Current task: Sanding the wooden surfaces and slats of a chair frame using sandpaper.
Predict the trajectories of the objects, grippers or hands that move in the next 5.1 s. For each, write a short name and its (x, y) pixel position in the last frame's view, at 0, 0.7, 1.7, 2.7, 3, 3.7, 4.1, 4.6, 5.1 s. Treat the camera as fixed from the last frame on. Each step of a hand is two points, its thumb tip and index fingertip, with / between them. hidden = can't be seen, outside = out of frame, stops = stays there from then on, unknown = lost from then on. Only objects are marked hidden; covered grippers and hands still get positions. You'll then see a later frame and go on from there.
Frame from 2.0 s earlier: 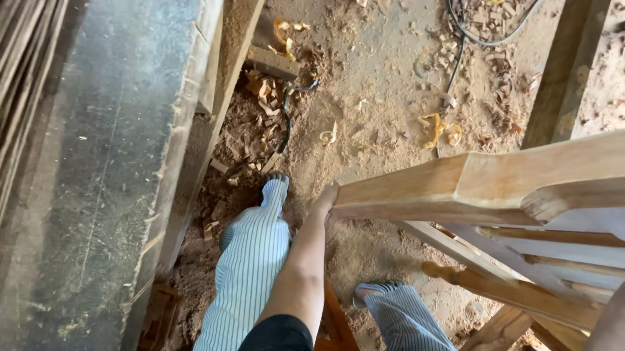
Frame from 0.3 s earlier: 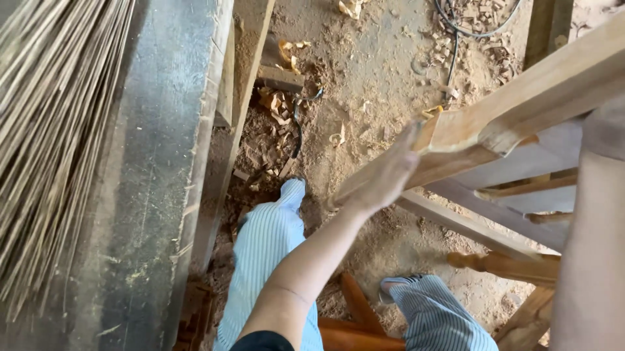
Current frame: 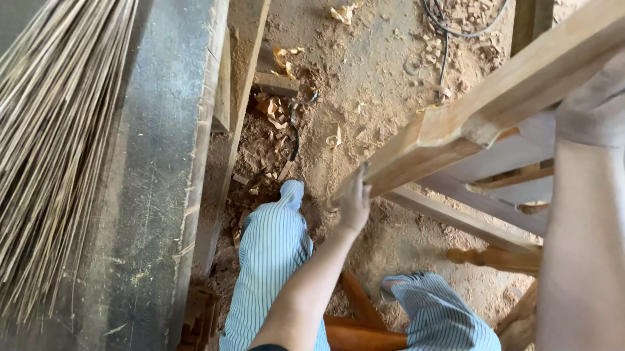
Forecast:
small dark sandpaper piece: (364, 168) (421, 141) (423, 156) (384, 179) (382, 171) (397, 160) (411, 152) (433, 126) (418, 134)
left hand: (370, 183)/(364, 162) (422, 146)/(411, 144) (433, 147)/(423, 115) (378, 178)/(371, 170) (378, 166)/(363, 163) (402, 152)/(384, 117) (419, 146)/(397, 99) (442, 124)/(406, 67) (426, 126)/(382, 73)

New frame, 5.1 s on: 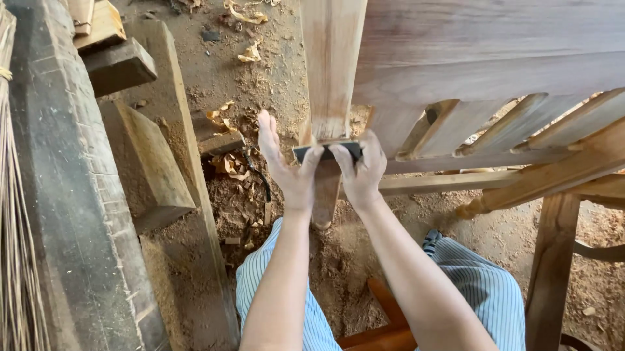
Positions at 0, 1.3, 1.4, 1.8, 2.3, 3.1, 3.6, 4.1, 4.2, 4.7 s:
small dark sandpaper piece: (327, 151) (312, 158) (311, 179) (310, 159) (341, 153) (338, 156) (337, 139) (362, 208) (370, 215) (343, 178)
left hand: (321, 148)/(262, 114) (301, 150)/(264, 123) (303, 168)/(283, 145) (300, 147)/(286, 126) (332, 155)/(298, 121) (341, 156)/(282, 118) (340, 137)/(261, 108) (346, 175)/(286, 143) (349, 163)/(289, 126) (298, 117)/(301, 96)
right hand: (337, 145)/(349, 148) (313, 163)/(336, 179) (314, 178)/(335, 193) (309, 168)/(331, 188) (352, 155)/(358, 164) (348, 146)/(343, 151) (349, 129)/(343, 133) (372, 210)/(374, 221) (377, 218)/(382, 231) (344, 187)/(350, 188)

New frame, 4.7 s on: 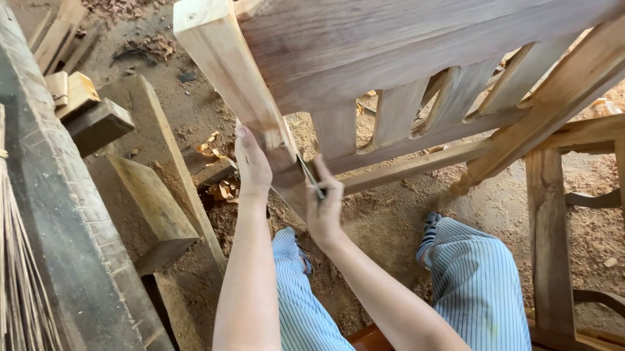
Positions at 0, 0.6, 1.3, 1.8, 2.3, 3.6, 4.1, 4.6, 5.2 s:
small dark sandpaper piece: (310, 176) (305, 172) (286, 128) (281, 124) (273, 135) (299, 172) (302, 183) (298, 182) (292, 192)
left hand: (239, 131)/(250, 109) (246, 119)/(269, 112) (245, 114)/(267, 113) (250, 116)/(269, 114) (247, 117)/(267, 117) (256, 231)/(239, 223) (268, 254)/(246, 243) (268, 252)/(249, 245) (267, 254)/(250, 247)
right hand: (312, 185)/(318, 184) (300, 183)/(304, 160) (269, 168)/(279, 142) (268, 162)/(273, 137) (268, 166)/(263, 146) (291, 204)/(297, 179) (296, 204)/(304, 186) (289, 203)/(295, 182) (295, 214)/(294, 185)

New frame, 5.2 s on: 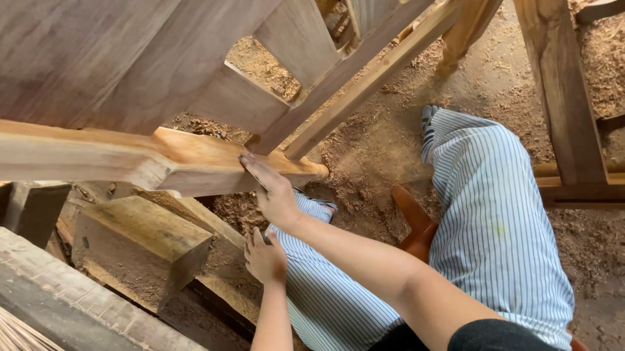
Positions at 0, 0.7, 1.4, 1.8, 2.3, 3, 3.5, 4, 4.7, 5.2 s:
small dark sandpaper piece: (250, 168) (271, 164) (233, 171) hidden hidden (254, 180) (230, 179) (228, 175) (260, 180) (245, 180)
right hand: (266, 187)/(247, 161) (258, 198)/(268, 156) (207, 195)/(250, 157) (263, 174)/(283, 158) (275, 170)/(286, 171) (270, 162)/(284, 164) (249, 150)/(253, 169) (211, 180)/(249, 161) (258, 196)/(243, 183) (239, 206)/(227, 188)

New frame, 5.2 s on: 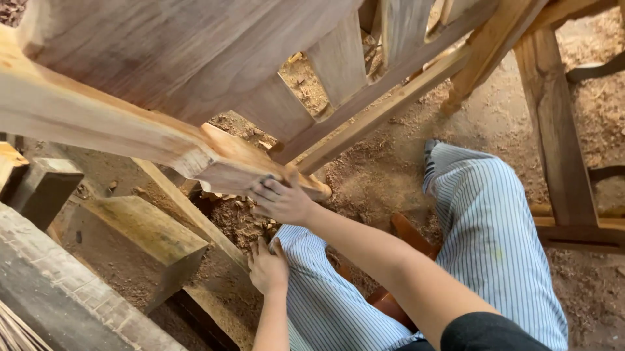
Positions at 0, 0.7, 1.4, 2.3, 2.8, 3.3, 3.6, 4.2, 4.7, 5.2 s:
small dark sandpaper piece: (266, 183) (325, 188) (374, 192) (359, 203) (342, 194) (351, 201) (347, 214) (290, 204) (288, 195) (309, 183)
left hand: (277, 235)/(261, 234) (278, 233)/(262, 233) (284, 243)/(270, 242) (359, 218)/(356, 209) (355, 207)/(348, 199) (360, 199)/(353, 190) (347, 216)/(333, 200) (287, 204)/(283, 200) (256, 210)/(269, 188) (274, 189)/(292, 179)
right hand: (255, 209)/(248, 189) (284, 193)/(310, 169) (374, 209)/(373, 199) (502, 168)/(489, 161) (426, 162)/(423, 163) (434, 174)/(425, 172) (455, 154)/(443, 152) (420, 130)/(412, 132) (419, 127)/(412, 128) (420, 124)/(413, 125)

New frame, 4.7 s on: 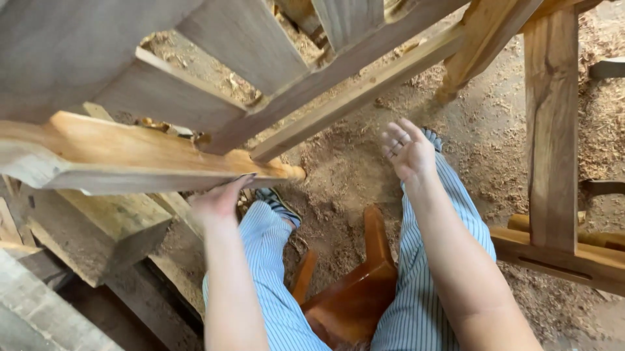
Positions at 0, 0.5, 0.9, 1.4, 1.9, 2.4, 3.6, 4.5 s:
small dark sandpaper piece: (234, 180) (268, 168) (246, 177) (261, 180) (279, 179) (258, 185) (268, 175) (296, 186)
left hand: (188, 195)/(213, 168) (224, 170)/(247, 160) (197, 196)/(227, 171) (210, 179)/(236, 158) (233, 183)/(257, 163) (222, 198)/(250, 171) (256, 187)/(262, 166) (287, 187)/(292, 175)
right hand: (405, 119)/(399, 119) (407, 117)/(400, 115) (409, 123)/(401, 125) (413, 128)/(405, 129) (413, 131)/(405, 133) (413, 134)/(406, 137) (420, 135)/(413, 133) (427, 143)/(416, 141)

